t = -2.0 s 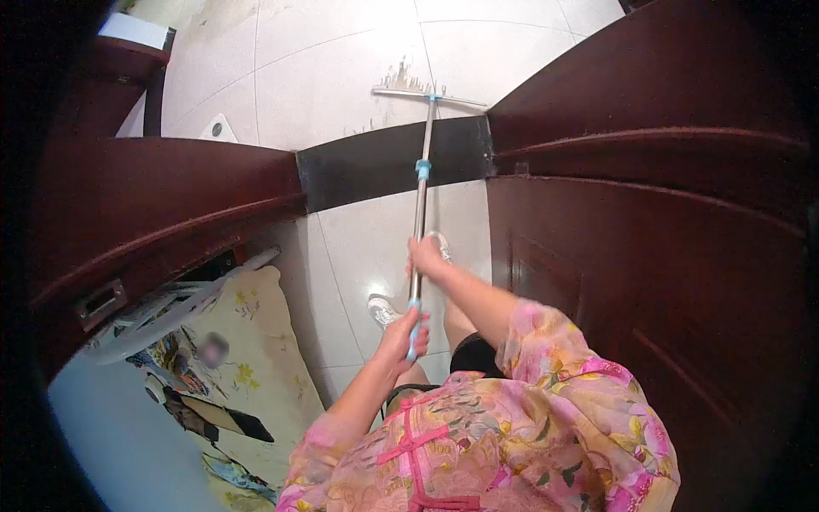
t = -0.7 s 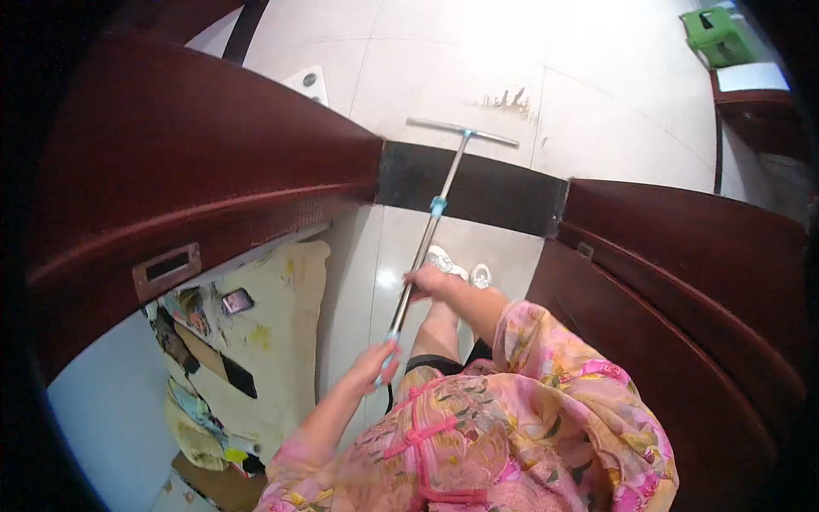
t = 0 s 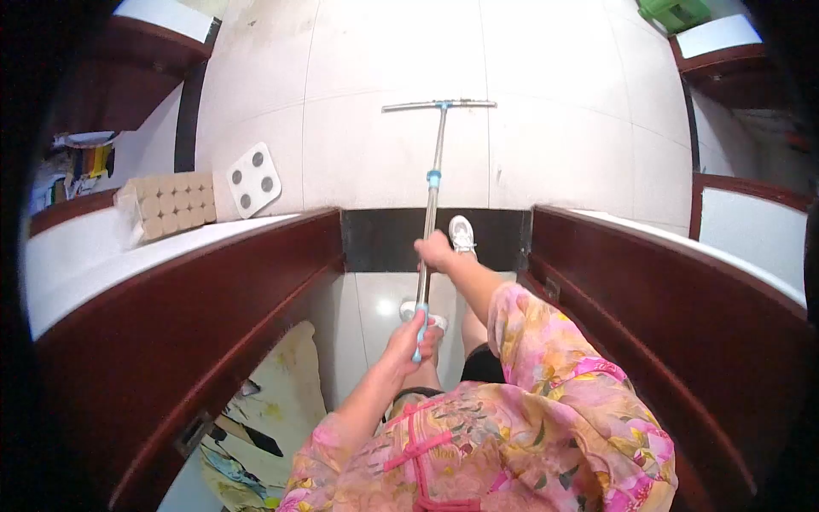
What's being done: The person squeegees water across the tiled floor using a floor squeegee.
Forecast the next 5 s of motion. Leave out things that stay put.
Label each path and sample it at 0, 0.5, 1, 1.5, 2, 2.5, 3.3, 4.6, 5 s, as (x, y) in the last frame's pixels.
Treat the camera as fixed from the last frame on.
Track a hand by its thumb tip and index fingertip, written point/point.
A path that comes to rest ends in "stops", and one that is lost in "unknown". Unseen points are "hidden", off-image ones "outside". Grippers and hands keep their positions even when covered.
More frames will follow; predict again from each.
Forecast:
metal floor squeegee with blue grip: (434, 186) (452, 226) (500, 93) (409, 209) (397, 44) (518, 47) (460, 47) outside outside
left hand: (419, 309)/(431, 322) (385, 380)/(388, 392) (473, 192)/(481, 210) (362, 361)/(375, 381) (358, 118)/(373, 132) (425, 40)/(443, 64) outside outside outside
right hand: (416, 244)/(423, 249) (404, 302)/(403, 316) (468, 143)/(469, 157) (369, 286)/(377, 310) (388, 89)/(386, 97) (490, 83)/(484, 87) (420, 45)/(412, 48) outside outside

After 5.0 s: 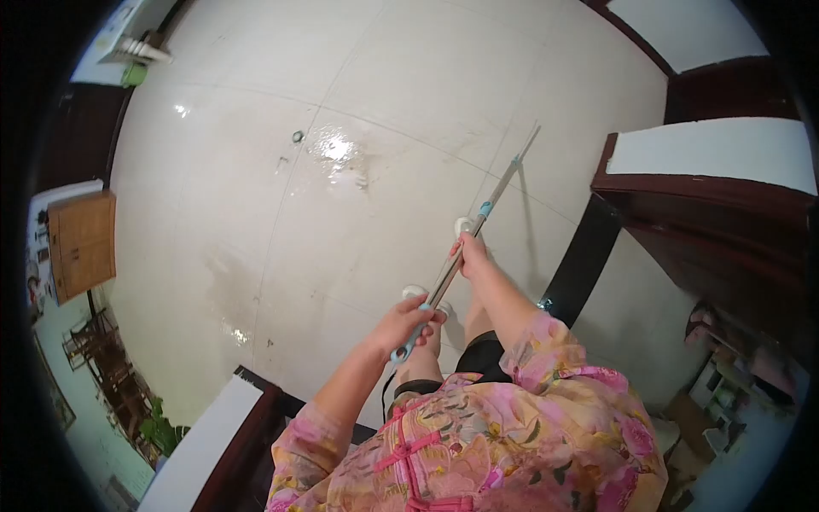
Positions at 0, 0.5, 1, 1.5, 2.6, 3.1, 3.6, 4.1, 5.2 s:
metal floor squeegee with blue grip: (482, 214) (408, 154) (530, 179) (502, 125) (379, 92) (437, 33) (593, 53) (491, 9) outside
left hand: (428, 313)/(428, 295) (409, 279)/(396, 261) (477, 245)/(467, 235) (495, 228)/(478, 212) (359, 171)/(356, 169) (463, 74)/(447, 83) (572, 40)/(568, 52) (525, 27)/(515, 38) outside
right hand: (458, 232)/(456, 238) (388, 198)/(389, 207) (485, 206)/(483, 214) (471, 159)/(467, 170) (361, 135)/(364, 146) (425, 70)/(427, 81) (563, 73)/(561, 77) (475, 34)/(474, 47) (405, 4)/(410, 13)

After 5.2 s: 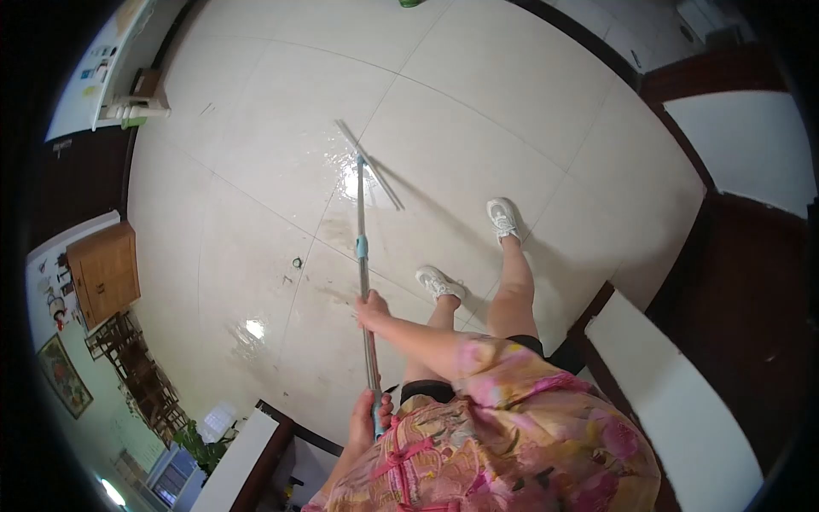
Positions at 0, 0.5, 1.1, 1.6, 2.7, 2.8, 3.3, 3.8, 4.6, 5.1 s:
metal floor squeegee with blue grip: (362, 251) (623, 114) (450, 118) (471, 58) (297, 48) (300, 36) (225, 96) (282, 18) outside (194, 96)
left hand: (372, 387)/(385, 391) (601, 136)/(605, 145) (470, 245)/(482, 253) (443, 154)/(462, 160) (268, 107)/(285, 109) (265, 87)/(281, 91) (221, 108)/(228, 110) (245, 51)/(255, 51) (236, 27)/(240, 26) (174, 108)/(177, 110)
right hand: (361, 294)/(368, 298) (605, 133)/(597, 138) (436, 170)/(445, 178) (465, 100)/(464, 111) (322, 82)/(325, 89) (322, 71)/(325, 78) (245, 125)/(254, 129) (298, 52)/(304, 58) (289, 23)/(292, 27) (208, 120)/(217, 119)

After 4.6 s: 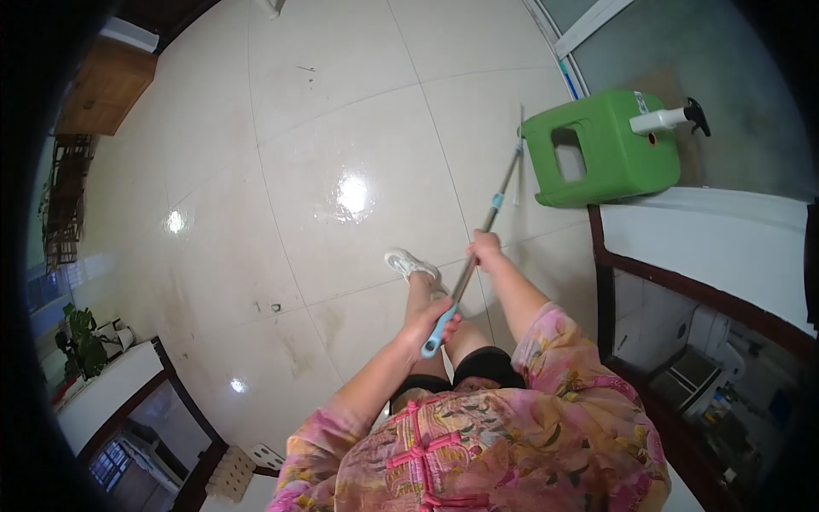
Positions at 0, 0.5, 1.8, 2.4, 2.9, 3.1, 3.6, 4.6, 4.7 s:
metal floor squeegee with blue grip: (495, 206) (318, 196) (463, 36) (426, 62) (402, 19) (487, 5) outside outside outside
left hand: (448, 302)/(452, 312) (314, 321)/(317, 325) (460, 71)/(466, 83) (383, 94)/(388, 109) (368, 48)/(378, 61) (430, 4)/(437, 17) outside outside outside
right hand: (470, 230)/(467, 240) (314, 244)/(323, 252) (445, 70)/(447, 79) (401, 100)/(399, 112) (384, 53)/(387, 65) (465, 32)/(462, 43) outside outside outside

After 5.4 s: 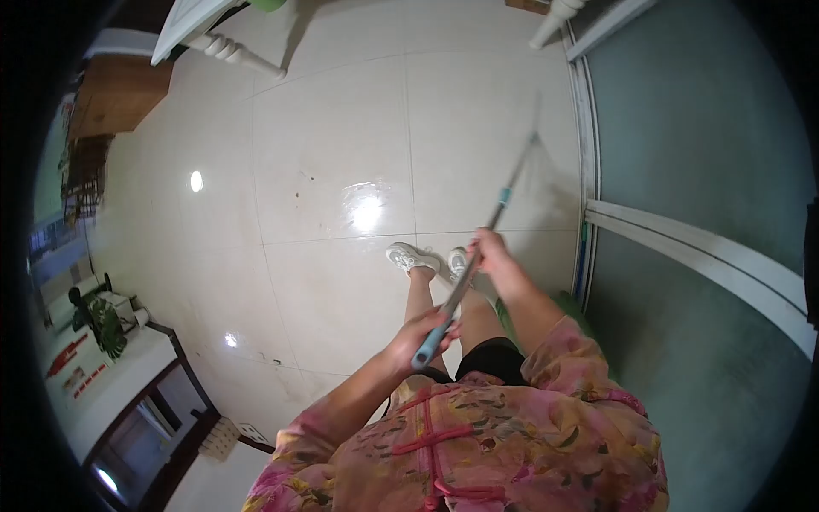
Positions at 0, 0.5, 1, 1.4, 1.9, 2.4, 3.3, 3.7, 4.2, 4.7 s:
metal floor squeegee with blue grip: (503, 201) (335, 250) (399, 96) (377, 99) outside (306, 70) (251, 200) (221, 172) (215, 159) (206, 103)
left hand: (442, 310)/(452, 311) (303, 385)/(311, 380) (329, 210)/(342, 213) (324, 180)/(340, 189) (397, 12)/(411, 20) (292, 130)/(302, 128) (230, 305)/(244, 300) (212, 265)/(227, 257) (186, 240)/(200, 234) (177, 158)/(185, 153)
right hand: (476, 229)/(473, 237) (326, 298)/(329, 307) (390, 144)/(392, 153) (368, 158)/(377, 165) (444, 18)/(444, 25) (317, 122)/(324, 125) (262, 243)/(267, 249) (240, 201)/(251, 207) (233, 194)/(237, 199) (224, 132)/(229, 134)

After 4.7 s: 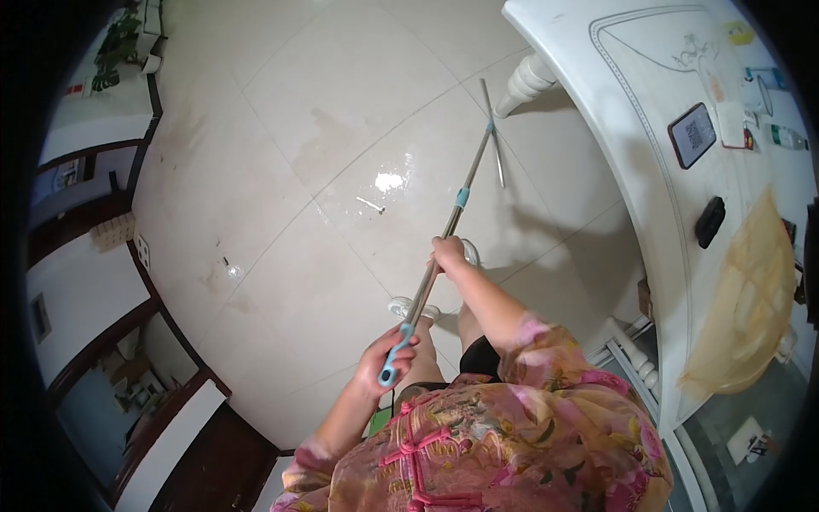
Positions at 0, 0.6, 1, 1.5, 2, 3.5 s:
metal floor squeegee with blue grip: (461, 202) (443, 159) (391, 100) (477, 25) (418, 27) outside
left hand: (394, 336)/(403, 331) (391, 312)/(396, 289) (339, 215)/(344, 204) (384, 63)/(392, 70) (350, 70)/(358, 83) outside
right hand: (429, 235)/(430, 244) (418, 204)/(418, 212) (375, 146)/(377, 156) (455, 60)/(452, 66) (393, 69)/(401, 80) outside/(450, 3)

